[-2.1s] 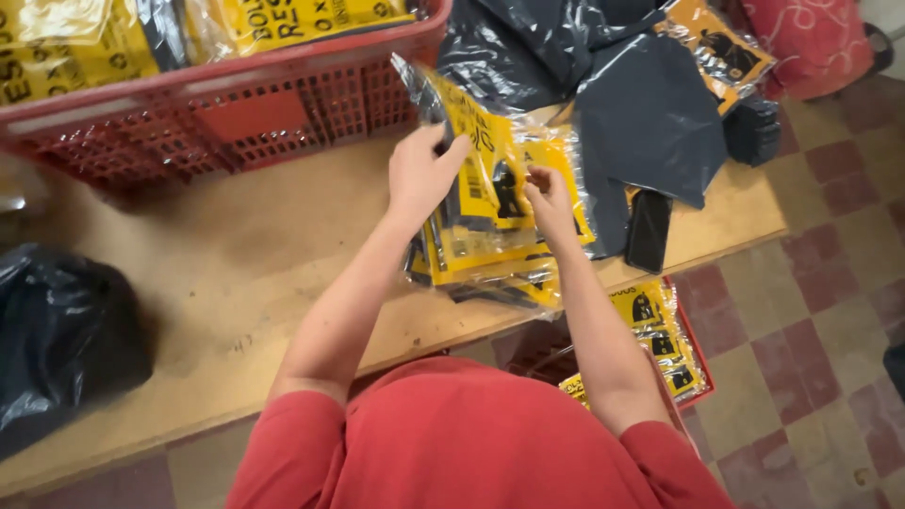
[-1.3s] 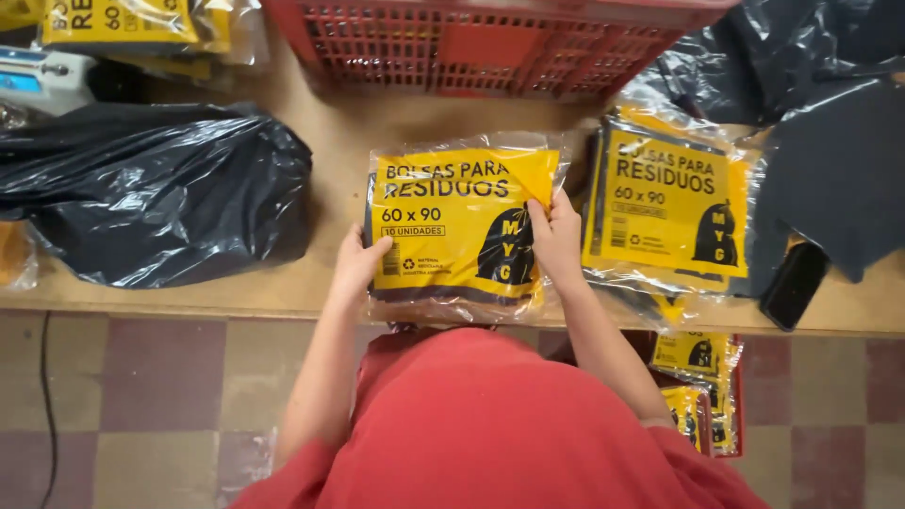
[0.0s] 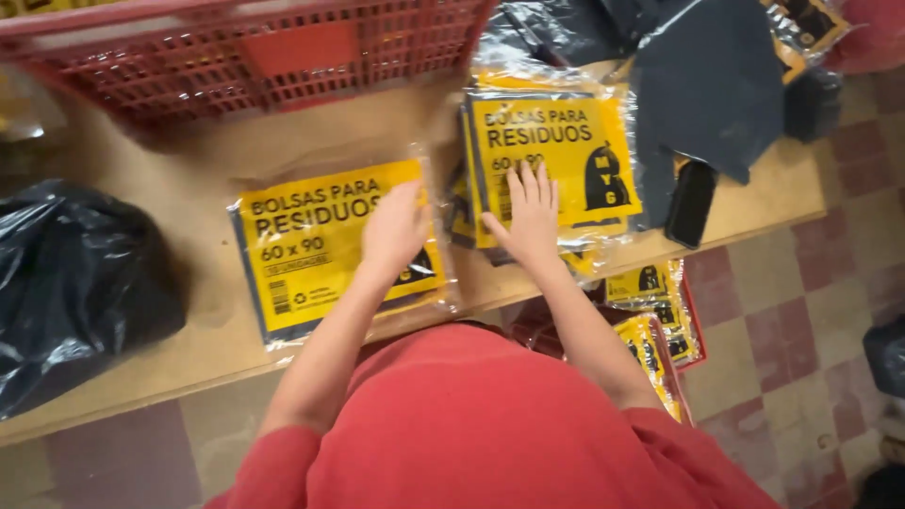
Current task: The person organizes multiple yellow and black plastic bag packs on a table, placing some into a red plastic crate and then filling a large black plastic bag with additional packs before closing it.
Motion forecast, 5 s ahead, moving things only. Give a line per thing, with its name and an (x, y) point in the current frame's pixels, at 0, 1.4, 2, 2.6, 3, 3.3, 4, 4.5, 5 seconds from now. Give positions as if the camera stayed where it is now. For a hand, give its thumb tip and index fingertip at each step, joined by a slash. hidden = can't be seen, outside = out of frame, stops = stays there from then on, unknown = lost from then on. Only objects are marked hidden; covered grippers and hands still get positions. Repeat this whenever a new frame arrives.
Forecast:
yellow and black bag packs: (552, 158) (349, 252) (327, 253) (327, 253) (327, 253) (327, 253) hidden hidden hidden
yellow and black bag packs: hidden (540, 153) (557, 141) (570, 123) (573, 163) (425, 226) (343, 250) (343, 248) (347, 235)
yellow and black bag packs: hidden hidden hidden hidden (536, 134) (536, 134) (536, 134) (536, 134) (562, 127)
left hand: (430, 209)/(422, 185) (277, 250)/(247, 253) (489, 156)/(457, 129) (545, 131)/(506, 114) (585, 184)/(551, 180) (347, 255)/(329, 221) (279, 267)/(275, 279) (267, 275)/(243, 253) (338, 219)/(311, 201)
right hand: (482, 218)/(509, 169) (418, 225)/(426, 228) (514, 207)/(540, 162) (523, 177)/(533, 141) (594, 163)/(561, 154) (485, 212)/(491, 199) (432, 220)/(441, 225) (442, 226)/(432, 211) (492, 205)/(512, 150)

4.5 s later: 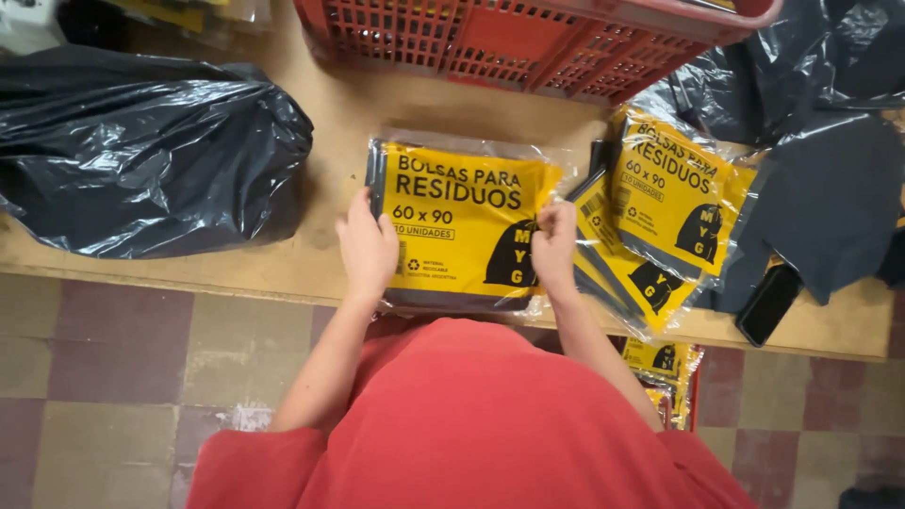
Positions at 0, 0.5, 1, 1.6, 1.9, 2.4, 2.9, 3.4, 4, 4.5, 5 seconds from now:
yellow and black bag packs: (679, 194) (705, 191) (699, 184) (714, 181) (700, 184) (752, 147) (519, 203) (468, 212) (453, 207) stops
stack of yellow and black bag packs: hidden hidden (652, 245) (652, 245) (652, 245) (652, 245) (652, 245) (652, 245) (651, 225) (670, 238) (674, 238)
left hand: (384, 222)/(369, 194) (468, 196)/(455, 171) (616, 163)/(604, 159) (698, 137)/(669, 140) (620, 160)/(615, 162) (726, 208)/(735, 177) (449, 220)/(427, 220) (408, 217)/(353, 190) (543, 210)/(550, 180) (599, 209)/(576, 188) (611, 219)/(582, 200)
right hand: (543, 237)/(545, 221) (591, 236)/(632, 193) (703, 222)/(696, 210) (692, 223)/(701, 209) (652, 222)/(647, 215) (673, 223)/(700, 203) (586, 217)/(577, 217) (537, 228)/(544, 238) (573, 254)/(610, 221) (593, 278)/(614, 256) (602, 286)/(610, 288)

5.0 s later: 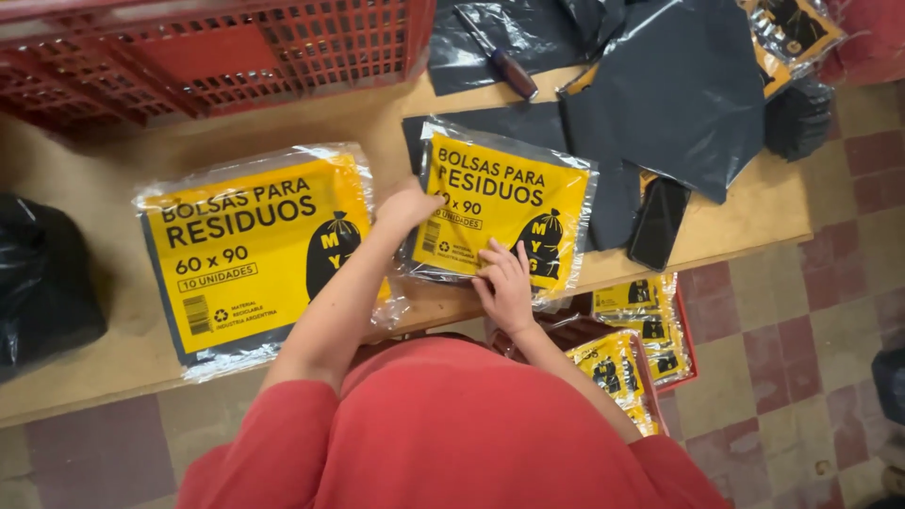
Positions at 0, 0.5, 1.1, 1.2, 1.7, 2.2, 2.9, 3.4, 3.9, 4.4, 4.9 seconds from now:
stack of yellow and black bag packs: (502, 209) (434, 228) (235, 263) (236, 260) (207, 275) (198, 290) (226, 267) (250, 282) (242, 297) (261, 323) (251, 386)
left hand: (450, 206)/(425, 193) (355, 259)/(335, 241) (169, 274)/(140, 266) (177, 271)/(155, 263) (188, 279)/(170, 262) (173, 300)/(173, 279) (190, 381)/(223, 393) (272, 324)/(315, 342) (270, 327)/(307, 331) (257, 356)/(282, 353) (199, 407)/(245, 390)
right hand: (470, 275)/(479, 274) (526, 227)/(519, 230) (368, 237)/(387, 218) (362, 237)/(373, 224) (278, 248)/(338, 249) (319, 248)/(320, 260) (213, 187)/(232, 139) (224, 176)/(267, 193) (165, 229)/(241, 198) (235, 265)/(276, 213) (287, 333)/(304, 316)

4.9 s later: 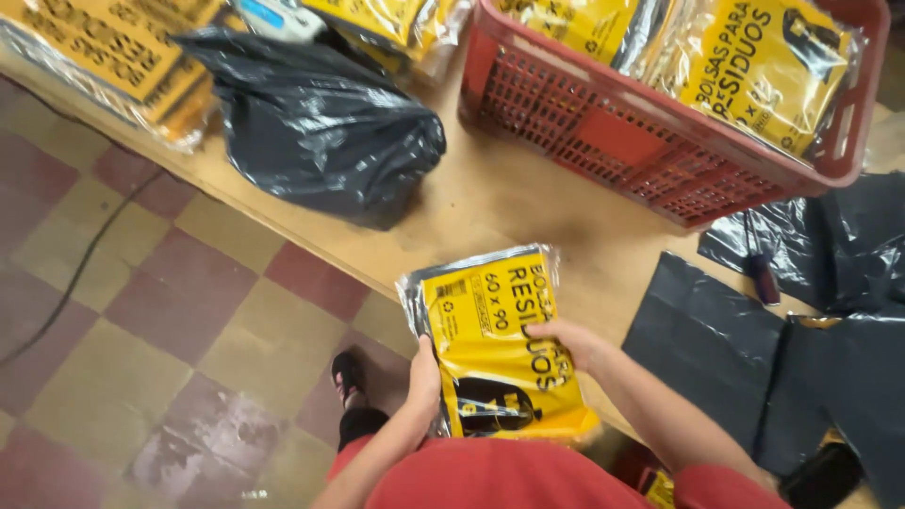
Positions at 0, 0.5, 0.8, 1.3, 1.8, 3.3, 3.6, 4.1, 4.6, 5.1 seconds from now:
stack of yellow and black bag packs: (495, 346) (321, 284) (305, 166) (324, 104) (309, 174) (333, 153) (354, 148) (346, 133) (339, 115) (309, 109)
large black plastic bag: (328, 130) (328, 130) (328, 130) (328, 130) (328, 130) (378, 69) (380, 80) (396, 75) (348, 39) (378, 88)
left hand: (426, 330)/(436, 343) (285, 256)/(277, 221) (268, 115)/(291, 80) (338, 33)/(351, 48) (326, 77)/(340, 113) (273, 67)/(283, 72) (247, 101)/(245, 104) (227, 134)/(230, 142) (214, 208)/(222, 202) (361, 175)/(415, 147)
right hand: (515, 330)/(515, 327) (353, 309)/(363, 290) (360, 207)/(373, 184) (354, 141)/(353, 142) (330, 228)/(332, 226) (340, 175)/(353, 191) (361, 171)/(371, 181) (353, 160)/(364, 179) (346, 141)/(367, 171) (329, 148)/(362, 164)

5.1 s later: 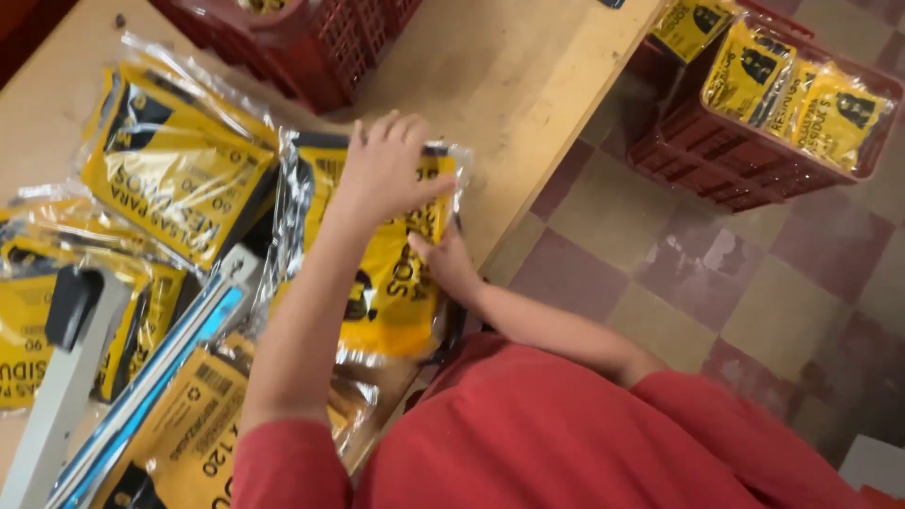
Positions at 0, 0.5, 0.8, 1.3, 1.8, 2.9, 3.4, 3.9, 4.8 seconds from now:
stack of yellow and black bag packs: (368, 247) (370, 232) (346, 226) (344, 251) (347, 247) (379, 248) (381, 240) (391, 283) (393, 285)
large black plastic bag: (332, 188) (377, 171) (401, 162) (436, 174) (430, 171) (439, 167) (438, 153) (401, 156) (437, 167)
left hand: (458, 184)/(425, 132) (462, 158)/(425, 163) (455, 186)/(426, 163) (456, 187)/(437, 185) (297, 214)/(233, 210) (323, 211)/(310, 216) (342, 197)/(309, 211) (376, 270)/(341, 214) (358, 245)/(315, 226)
right hand: (407, 233)/(420, 207) (457, 216)/(452, 212) (454, 166)/(443, 172) (463, 162)/(461, 147) (478, 161)/(459, 147) (365, 149)/(347, 149) (337, 163)/(363, 154) (406, 239)/(377, 227) (500, 244)/(515, 219)

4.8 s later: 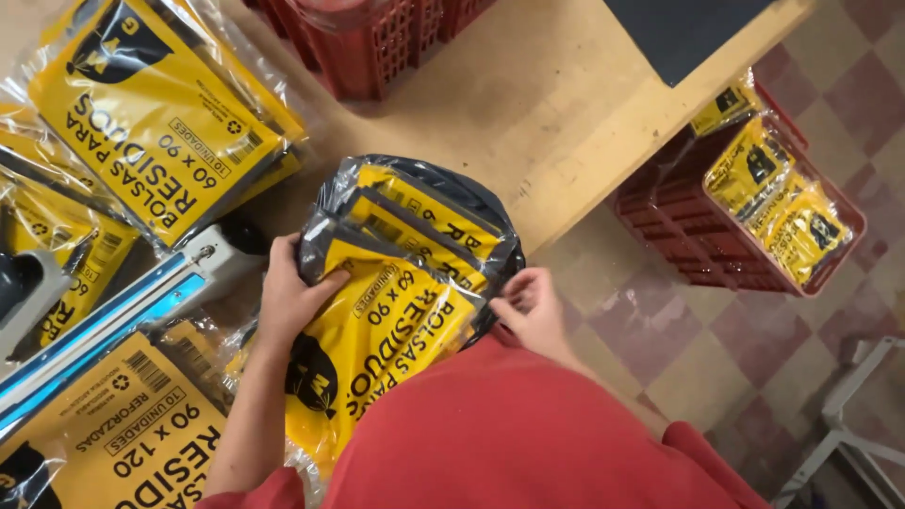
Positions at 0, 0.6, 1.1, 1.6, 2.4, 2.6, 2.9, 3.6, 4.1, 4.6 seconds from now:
stack of yellow and black bag packs: (375, 325) (355, 316) (360, 315) (463, 209) (568, 115) (578, 85) (581, 84) (602, 85) (719, 36) (604, 73)
large black plastic bag: (452, 205) (497, 229) stops
left hand: (349, 274)/(306, 237) (335, 275)/(316, 273) (348, 271)/(329, 272) (434, 137)/(419, 144) (583, 142)/(567, 173) (574, 171)/(566, 191) (545, 106)/(503, 107) (575, 92)/(562, 91) (614, 45)/(591, 63) (549, 94)/(520, 92)
right hand: (493, 302)/(515, 279) (400, 366)/(433, 261) (398, 337)/(407, 325) (517, 177)/(515, 171) (530, 57)/(522, 31) (649, 41)/(673, 2) (649, 77)/(655, 74) (644, 91)/(660, 68) outside (666, 70)/(667, 47)

